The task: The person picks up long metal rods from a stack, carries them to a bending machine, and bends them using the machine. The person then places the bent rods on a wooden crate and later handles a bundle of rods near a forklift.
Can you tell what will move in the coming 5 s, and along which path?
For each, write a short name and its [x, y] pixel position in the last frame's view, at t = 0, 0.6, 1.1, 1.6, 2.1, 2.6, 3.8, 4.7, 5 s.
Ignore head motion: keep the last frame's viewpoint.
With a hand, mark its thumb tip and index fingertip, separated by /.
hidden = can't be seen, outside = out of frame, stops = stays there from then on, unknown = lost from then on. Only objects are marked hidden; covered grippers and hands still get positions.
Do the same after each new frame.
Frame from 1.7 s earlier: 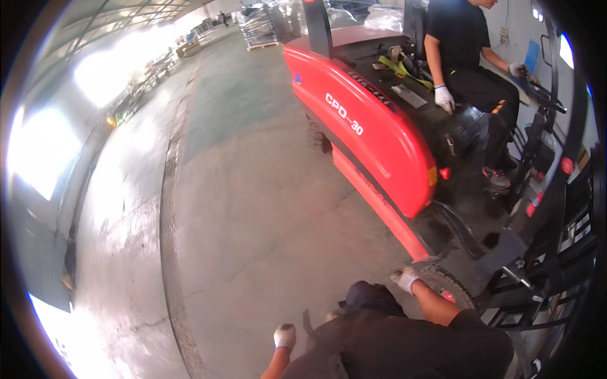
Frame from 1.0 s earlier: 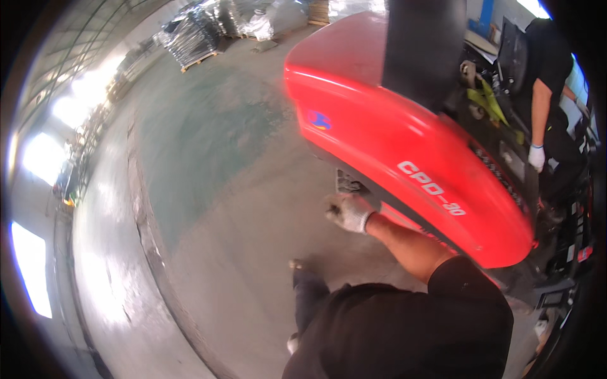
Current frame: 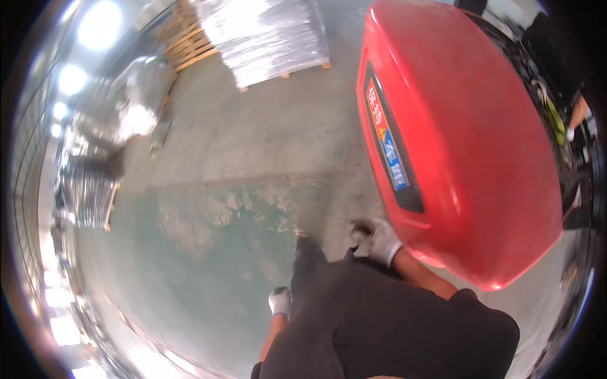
left hand: [283, 292]/[285, 290] [241, 114]/[243, 116] [281, 71]/[279, 73] [348, 5]/[348, 6] [364, 1]/[363, 3] outside outside outside outside
right hand: [352, 238]/[350, 225] [309, 95]/[315, 95] [359, 30]/[364, 31] [387, 68]/[388, 72] [423, 1]/[426, 4] [427, 10]/[429, 13] outside outside outside

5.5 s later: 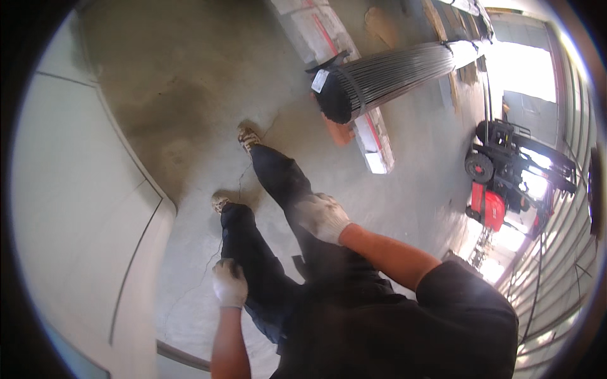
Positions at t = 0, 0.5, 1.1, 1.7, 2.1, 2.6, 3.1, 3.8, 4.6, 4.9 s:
left hand: [236, 266]/[231, 260] [237, 241]/[233, 232] [232, 220]/[225, 216] [259, 206]/[248, 201] [330, 206]/[320, 202] [389, 169]/[383, 166] [448, 159]/[445, 155] [495, 115]/[495, 109] [487, 117]/[484, 113] [486, 106]/[483, 103]
right hand: [305, 222]/[302, 208] [293, 186]/[289, 173] [297, 213]/[296, 202] [337, 282]/[334, 281] [410, 253]/[405, 249] [435, 238]/[431, 237] [402, 248]/[397, 251] [468, 197]/[463, 199] [492, 153]/[490, 153] [490, 141]/[487, 141]

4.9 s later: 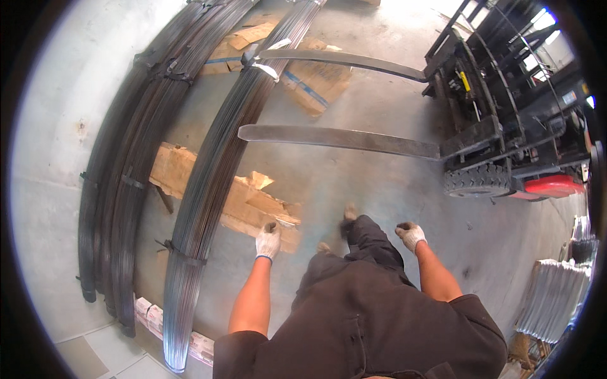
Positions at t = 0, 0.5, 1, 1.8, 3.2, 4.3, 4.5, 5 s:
left hand: [277, 228]/[274, 224] [264, 139]/[261, 137] [237, 101]/[233, 100] [242, 106]/[230, 100] [241, 106]/[231, 100] [274, 73]/[273, 67] [259, 64]/[255, 60] [277, 95]/[280, 92]
right hand: [398, 232]/[399, 229] [396, 174]/[396, 176] [332, 104]/[335, 106] [275, 52]/[275, 52] [288, 64]/[286, 64] [291, 93]/[295, 88] [325, 128]/[333, 128] [349, 189]/[358, 195]

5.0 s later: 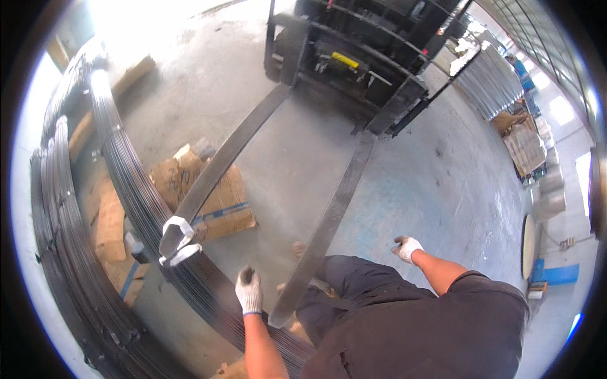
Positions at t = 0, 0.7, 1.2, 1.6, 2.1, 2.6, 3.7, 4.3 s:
left hand: [256, 277]/[250, 270] [349, 317]/[345, 317] [374, 322]/[370, 322] [396, 293]/[395, 294] [446, 186]/[438, 186] [467, 118]/[462, 118] [458, 49]/[455, 49] [476, 92]/[475, 94]
right hand: [394, 249]/[397, 240] [362, 264]/[342, 254] [433, 198]/[431, 192] [452, 189]/[443, 182] [490, 143]/[485, 139] [501, 191]/[501, 194] [474, 83]/[474, 84] [453, 65]/[450, 65]

